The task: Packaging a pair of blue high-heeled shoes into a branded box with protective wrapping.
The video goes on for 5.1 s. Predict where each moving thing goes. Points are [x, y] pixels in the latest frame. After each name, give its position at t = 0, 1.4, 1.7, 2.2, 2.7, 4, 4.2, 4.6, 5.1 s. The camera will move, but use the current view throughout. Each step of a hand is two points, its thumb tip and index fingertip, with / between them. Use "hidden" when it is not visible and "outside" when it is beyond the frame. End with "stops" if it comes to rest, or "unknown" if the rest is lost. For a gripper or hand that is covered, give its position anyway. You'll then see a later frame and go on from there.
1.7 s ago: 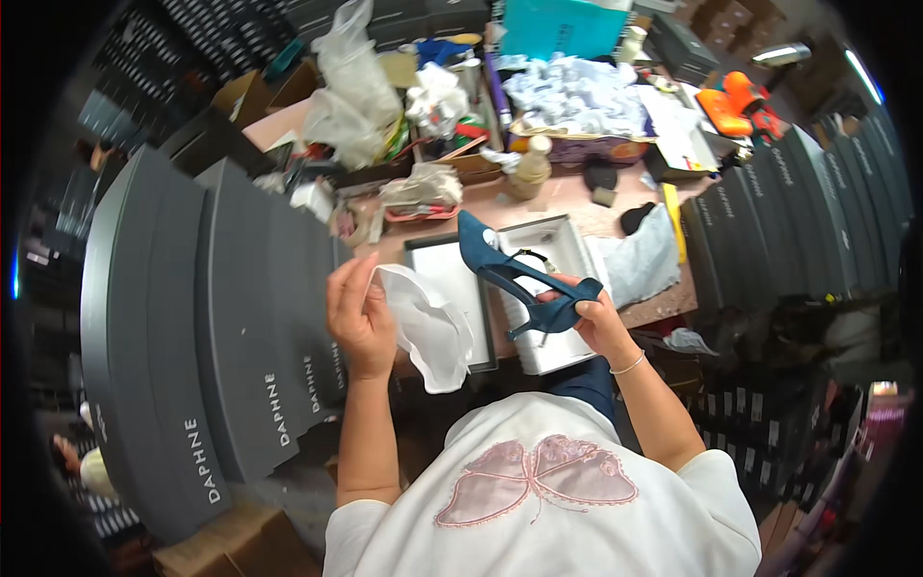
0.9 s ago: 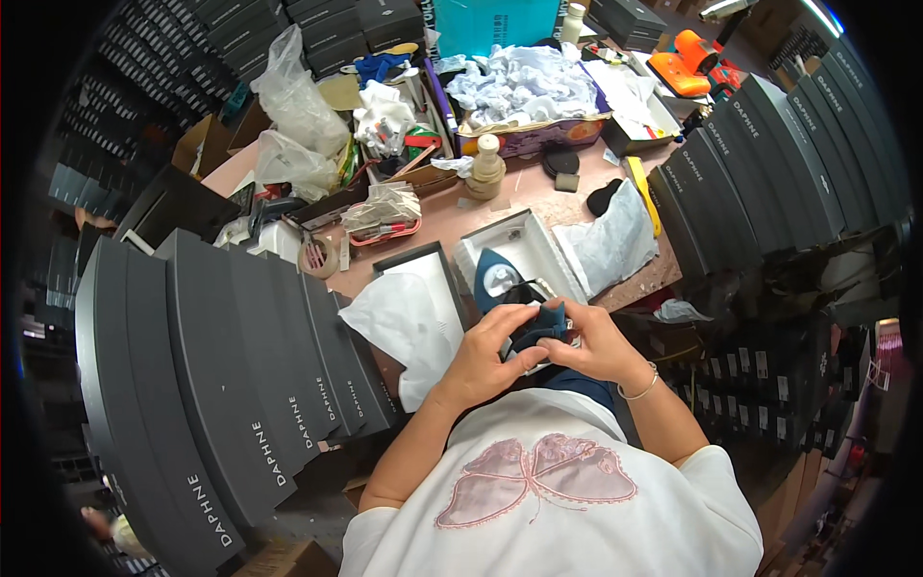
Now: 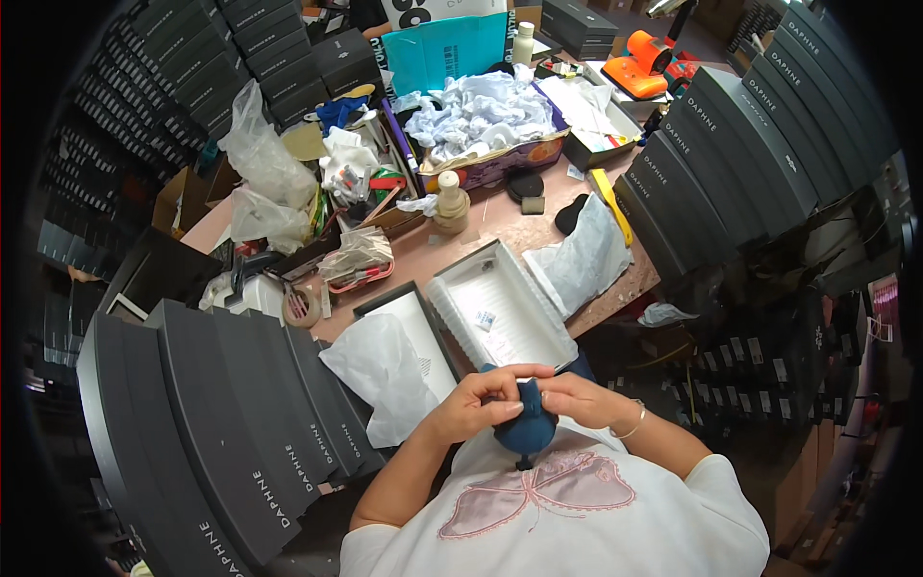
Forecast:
blue high-heeled shoe: [525, 424] [499, 393] [509, 380] [527, 377] [536, 383] [507, 405] [504, 407] [510, 417] [516, 423]
blue shoe in white bag: [581, 260] [581, 258] [582, 281] [566, 277] stops
small metal thread snips: hidden hidden hidden hidden [616, 244] [522, 225] [529, 332] [520, 392] [522, 396]
off-white cleaning rag: hidden hidden [619, 248] [614, 231] [602, 253] [483, 221] stops
left hand: [516, 400]/[506, 406] [475, 378]/[478, 385] [490, 360]/[492, 366] [509, 359]/[507, 366] [509, 356]/[519, 367] [489, 398]/[495, 391] [489, 402]/[491, 393] [498, 410]/[498, 400] [504, 416]/[507, 407]
right hand: [539, 394]/[514, 400] [572, 279]/[587, 265] [586, 313]/[591, 312] [605, 245]/[607, 240] [616, 230]/[614, 221] [530, 227]/[521, 236] [537, 343]/[529, 332] [532, 410]/[533, 386] [539, 413]/[540, 391]

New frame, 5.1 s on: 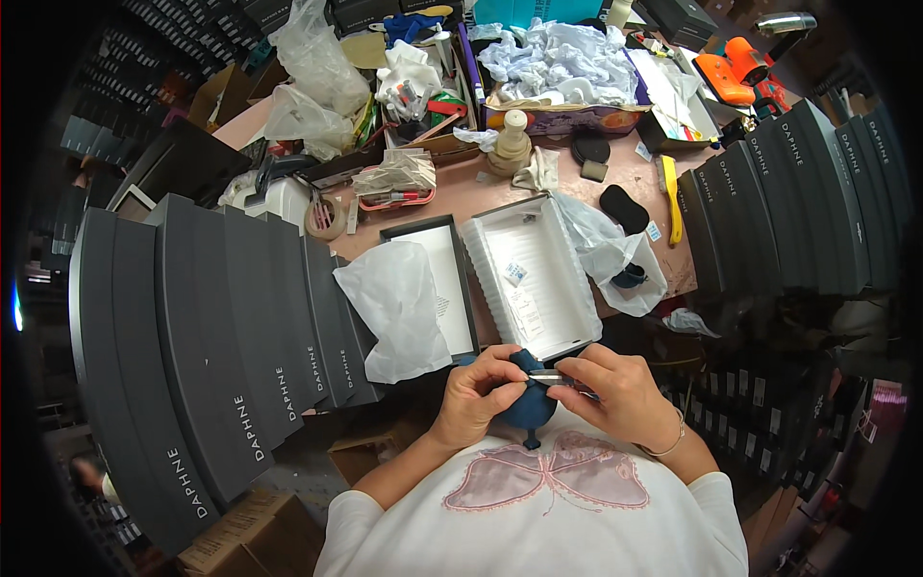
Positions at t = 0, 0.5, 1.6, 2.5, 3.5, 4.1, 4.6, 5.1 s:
blue high-heeled shoe: [528, 398] [528, 393] [491, 423] [474, 448] [486, 428] [440, 392] [509, 329] [511, 376]
white shoe dust bag: [395, 309] [395, 309] [395, 309] [395, 309] [395, 309] [395, 309] [395, 309] [397, 271]
small metal thread snips: [549, 378] [580, 326] [650, 225] stops
left hand: [518, 388]/[523, 379] [514, 385]/[517, 374] [482, 407]/[489, 384] [466, 430]/[464, 417] [479, 417]/[469, 416] [363, 397]/[377, 358] [493, 356]/[453, 327] [384, 306]/[378, 286]
right hand: [556, 396]/[564, 373] [576, 352]/[587, 331] [508, 409]/[509, 390] [497, 417]/[508, 411] [497, 393]/[478, 383] [491, 458]/[473, 408] [545, 406]/[538, 341] [611, 377]/[558, 366]

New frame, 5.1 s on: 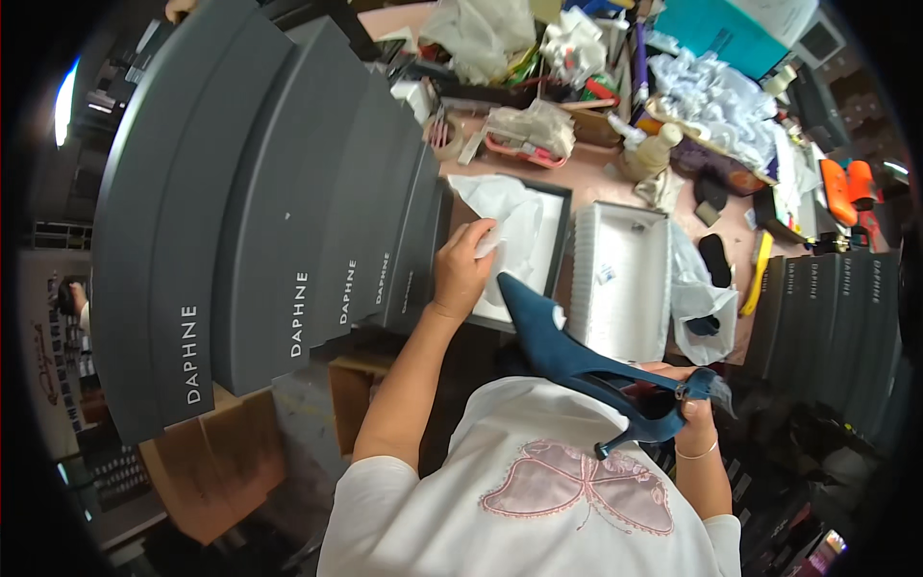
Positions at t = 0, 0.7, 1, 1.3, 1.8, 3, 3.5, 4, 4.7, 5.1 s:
blue high-heeled shoe: [594, 369] [634, 321] [648, 327] [650, 341] [652, 361] [600, 320] hidden hidden hidden hidden
white shoe dust bag: [503, 219] [546, 306] [581, 313] [643, 284] [676, 284] [637, 311] [558, 250] [631, 275] [589, 270] [596, 291]
white foam wrapping sheet: [620, 284] [620, 284] [620, 284] [620, 284] [620, 284] [620, 284] [620, 284] [609, 272] [589, 252] [579, 269]
left hand: [480, 248]/[484, 225] [576, 268]/[583, 244] [600, 282]/[614, 256] [636, 386]/[677, 379] [635, 344]/[673, 325] [569, 304]/[575, 290] [503, 317]/[514, 297] [554, 365]/[553, 352] [596, 365]/[597, 361] [565, 330]/[564, 310]
right hand: [690, 407]/[637, 378] [697, 340]/[658, 321] [706, 348]/[669, 325] [666, 354]/[658, 319] [636, 351]/[634, 337] [682, 280]/[676, 261] [542, 387]/[530, 371] [627, 318]/[625, 302] [591, 333]/[597, 313] [599, 247]/[600, 229]

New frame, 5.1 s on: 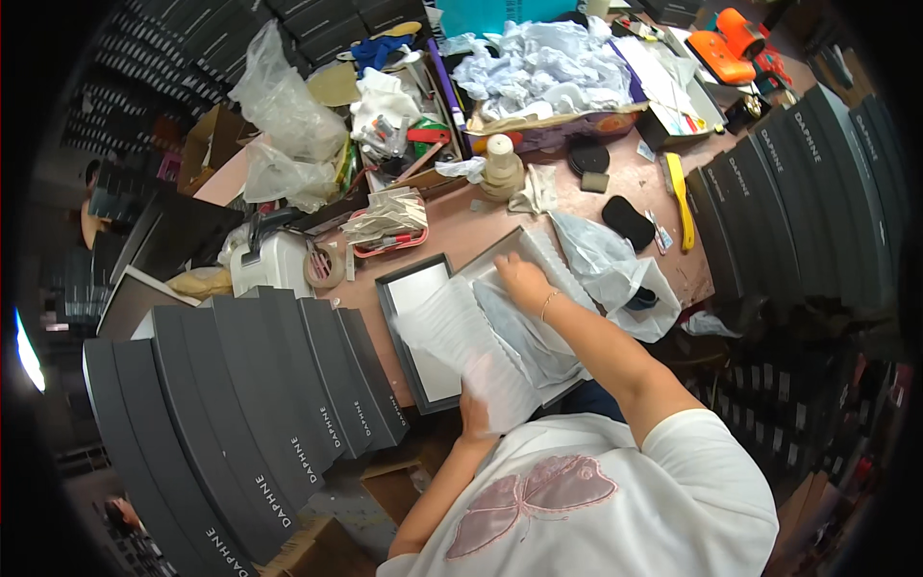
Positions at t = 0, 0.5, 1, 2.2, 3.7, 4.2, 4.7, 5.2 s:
blue shoe in white bag: [616, 274] [616, 274] [638, 290] [509, 297] hidden hidden hidden hidden
gray shoebox base: [526, 314] [526, 314] [526, 314] [526, 314] [491, 346] [474, 325] [894, 194] hidden
gray Daphne shoebox lid: [423, 332] [423, 332] [423, 332] [423, 332] [531, 318] [490, 310] hidden hidden
white foam wrapping sheet: [464, 351] [540, 309] [547, 357] [547, 357] [547, 357] hidden hidden hidden
left hand: [508, 380]/[498, 362] [526, 353]/[526, 312] [560, 311]/[565, 301] [487, 286]/[454, 264] [487, 392]/[480, 371] [452, 336]/[470, 327] [799, 296]/[798, 204] unknown
right hand: [509, 279]/[502, 261] [655, 282]/[640, 248] [650, 255]/[642, 242] [522, 360]/[542, 309] [555, 321]/[561, 307] [521, 318]/[532, 296] unknown

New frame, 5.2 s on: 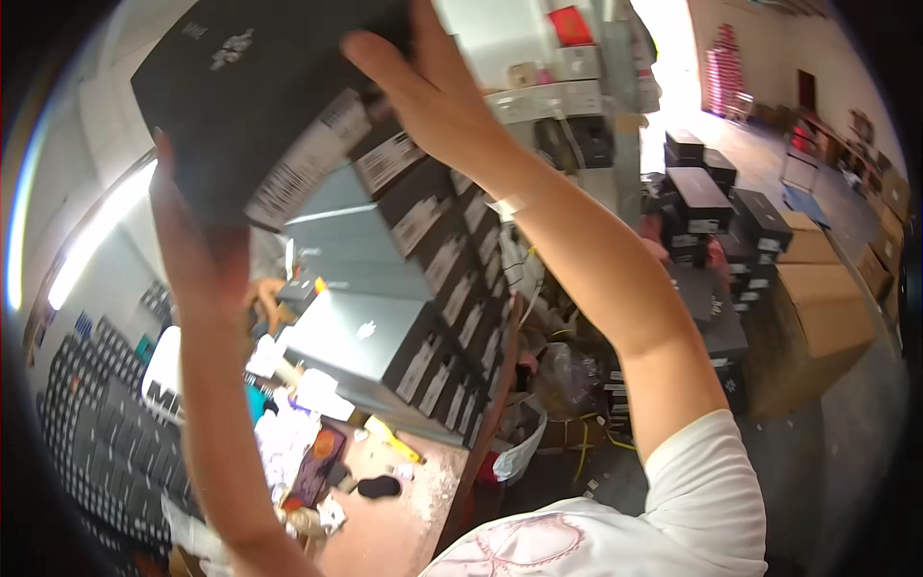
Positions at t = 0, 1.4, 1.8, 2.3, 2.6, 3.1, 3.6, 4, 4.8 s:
gray shoebox base: [296, 166] [297, 127] hidden hidden hidden hidden hidden hidden hidden
gray Daphne shoebox lid: [252, 79] [276, 113] hidden hidden hidden hidden hidden hidden hidden
gray Daphne shoebox lid: hidden hidden hidden outside [357, 576] outside outside stops
small plastic packet with tag: hidden hidden hidden hidden hidden hidden hidden [370, 574] [394, 576]
right hand: [330, 68]/[369, 4] outside outside [345, 546]/[349, 561] [393, 551]/[406, 555] outside outside [376, 566]/[348, 564] outside/[397, 575]

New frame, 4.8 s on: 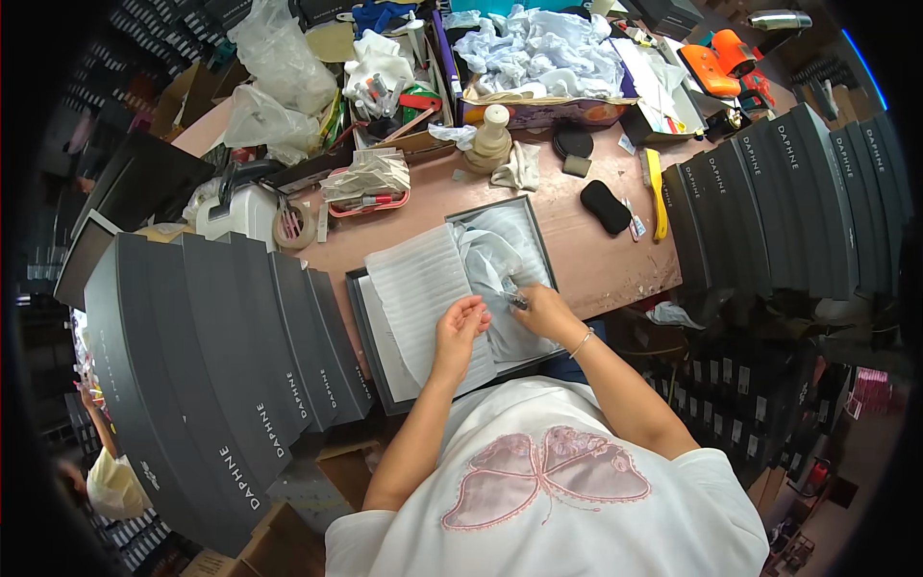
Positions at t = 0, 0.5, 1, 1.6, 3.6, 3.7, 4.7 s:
white foam wrapping sheet: [424, 300] [424, 300] [424, 300] [424, 300] [569, 256] [575, 252] [443, 266]
shoe in white bag: [505, 277] [505, 277] [505, 277] [593, 221] [624, 282] stops
shoe in white bag: hidden hidden hidden hidden [509, 246] [509, 246] [490, 262]
small plastic packet with tag: [515, 300] [534, 291] [490, 330] [489, 336] hidden hidden hidden
left hand: [481, 307]/[481, 297] [480, 309]/[484, 295] [464, 306]/[478, 295] [471, 312]/[482, 301] [480, 300]/[463, 285] [481, 299]/[465, 286] [488, 327]/[486, 317]
right hand: [510, 307]/[515, 299] [530, 295]/[537, 297] [525, 324]/[536, 289] [595, 264]/[600, 229] [503, 330]/[499, 296] [507, 309]/[511, 271] [494, 270]/[488, 228]

